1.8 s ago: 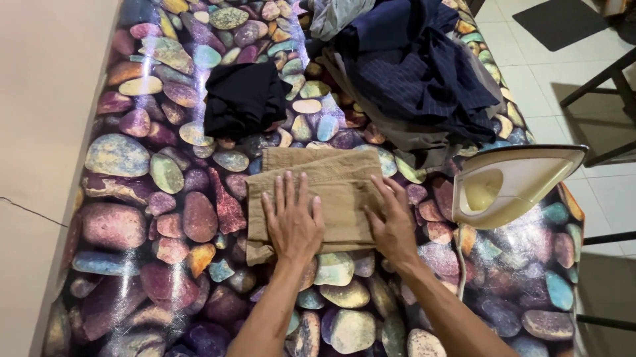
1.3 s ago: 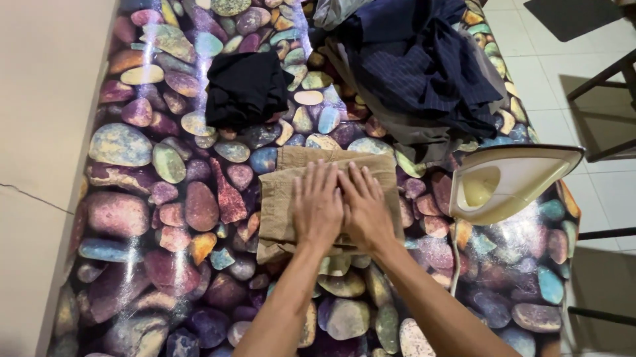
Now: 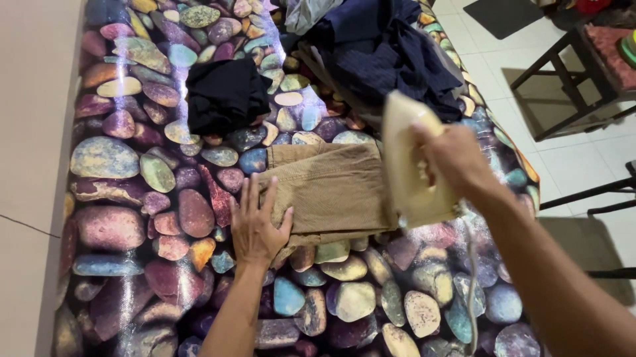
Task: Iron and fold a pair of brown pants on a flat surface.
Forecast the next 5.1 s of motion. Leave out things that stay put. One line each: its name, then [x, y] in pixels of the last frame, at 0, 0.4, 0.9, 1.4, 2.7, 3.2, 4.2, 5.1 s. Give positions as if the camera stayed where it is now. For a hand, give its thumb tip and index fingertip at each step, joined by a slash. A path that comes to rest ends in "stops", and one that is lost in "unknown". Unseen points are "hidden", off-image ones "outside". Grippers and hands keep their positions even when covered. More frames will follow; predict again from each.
cream clothes iron: [419, 164] [367, 189] [367, 179] [378, 200] [363, 185] [348, 162] [353, 181] [357, 202]
left hand: [289, 208]/[267, 176] [286, 208]/[270, 174] [283, 201]/[267, 167] stops
right hand: [417, 129]/[416, 153] [361, 145]/[364, 174] [360, 135]/[365, 162] [372, 165]/[374, 182] [357, 139]/[359, 164] [338, 112]/[344, 139] [344, 137]/[349, 165] [351, 163]/[355, 191]

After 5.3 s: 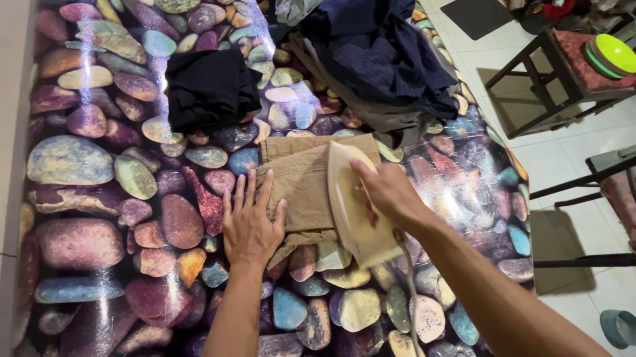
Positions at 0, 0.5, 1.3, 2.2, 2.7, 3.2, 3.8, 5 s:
cream clothes iron: [363, 205] [342, 205] [328, 200] [332, 178] [332, 190] [321, 180] [303, 211] [293, 201]
left hand: [283, 202]/[268, 168] [281, 201]/[269, 168] [275, 200]/[268, 167] [285, 185]/[271, 172] [349, 157]/[332, 166] [338, 137]/[315, 154] [322, 171]/[308, 184] [310, 162]/[297, 182]
right hand: [356, 164]/[357, 193] [336, 161]/[337, 190] [317, 153]/[319, 183] [370, 171]/[370, 151] [374, 182]/[372, 152] [369, 188]/[369, 153] stops

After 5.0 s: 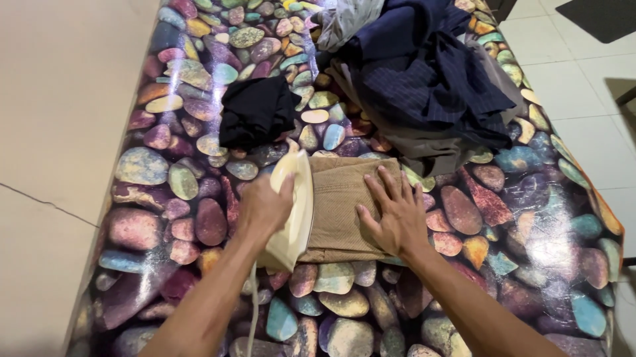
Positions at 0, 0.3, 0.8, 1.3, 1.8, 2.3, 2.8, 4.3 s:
folded brown pants: [336, 210] [336, 210] [336, 210] [334, 210] [391, 179] [297, 214] [322, 207] [343, 196]
cream clothes iron: [286, 211] [283, 219] [281, 220] [242, 213] [238, 212] stops
left hand: [292, 177]/[284, 195] [290, 183]/[274, 199] [288, 187]/[277, 203] [236, 175]/[231, 195] [232, 175]/[226, 190] [241, 172]/[234, 189] [285, 221]/[267, 229] [307, 187]/[276, 160]
right hand: [360, 209]/[369, 176] [360, 209]/[368, 177] [360, 208]/[370, 176] [363, 202]/[394, 197] [402, 148]/[412, 131] [259, 205]/[267, 199] [302, 257]/[301, 237] [364, 179]/[374, 147]

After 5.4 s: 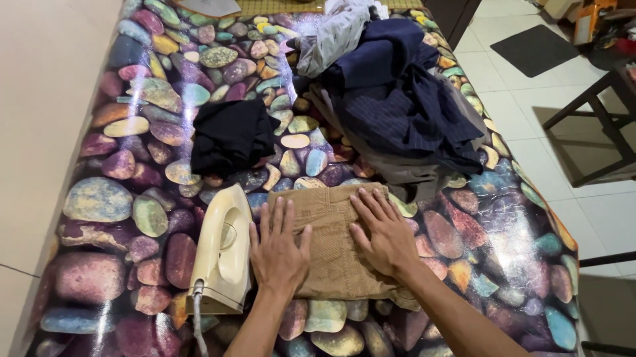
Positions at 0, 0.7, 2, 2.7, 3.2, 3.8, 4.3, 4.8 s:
cream clothes iron: [223, 251] [225, 251] [274, 239] [279, 226] [273, 228] [274, 232] [273, 257] [274, 251]
left hand: [309, 227]/[288, 199] [235, 216]/[208, 221] [283, 200]/[272, 212] [289, 184]/[278, 199] [284, 184]/[272, 197] [286, 193]/[275, 206] [282, 216]/[266, 225] [289, 211]/[277, 225]
right hand: [352, 226]/[355, 194] [352, 239]/[354, 199] [411, 212]/[421, 194] [394, 223]/[426, 199] [367, 217]/[375, 186] [366, 222]/[365, 192] [367, 225]/[362, 196] [365, 227]/[361, 197]

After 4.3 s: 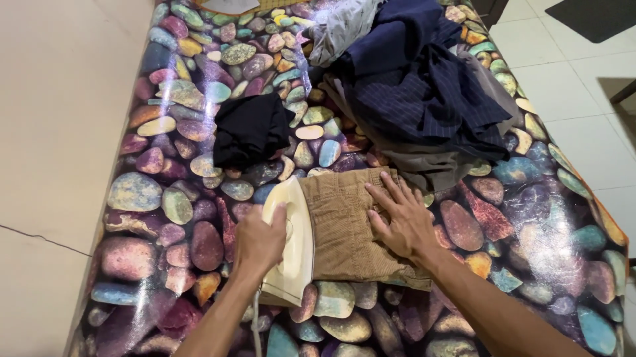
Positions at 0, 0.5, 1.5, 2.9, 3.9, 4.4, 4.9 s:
cream clothes iron: [284, 243] [286, 239] [286, 222] [299, 220] [307, 244] [306, 211] [306, 241]
left hand: [284, 203]/[272, 212] [289, 199]/[281, 212] [283, 177]/[287, 203] [296, 176]/[301, 203] [307, 201]/[308, 227] [307, 165]/[308, 192] [306, 196]/[305, 221]
right hand: [372, 214]/[369, 184] [371, 216]/[368, 185] [353, 215]/[352, 186] [366, 211]/[355, 185] [369, 211]/[361, 181] [371, 208]/[366, 178] [366, 208]/[361, 183]

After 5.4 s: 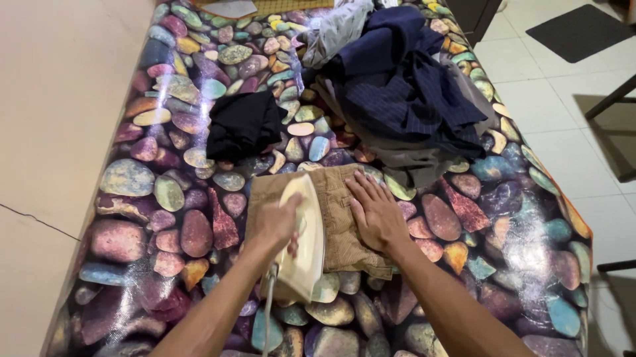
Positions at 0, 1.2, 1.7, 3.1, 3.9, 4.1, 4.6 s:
cream clothes iron: [297, 238] [311, 207] [317, 204] [292, 221] [300, 226] [304, 230] [309, 226]
left hand: [299, 201]/[299, 223] [310, 166]/[311, 186] [320, 160]/[320, 185] [249, 224]/[238, 188] [251, 224]/[240, 189] stops
right hand: [352, 201]/[349, 178] [354, 200]/[349, 179] [354, 198]/[351, 177] [279, 175]/[290, 203] [284, 184]/[305, 205] [287, 192]/[307, 210] [295, 188]/[312, 211]

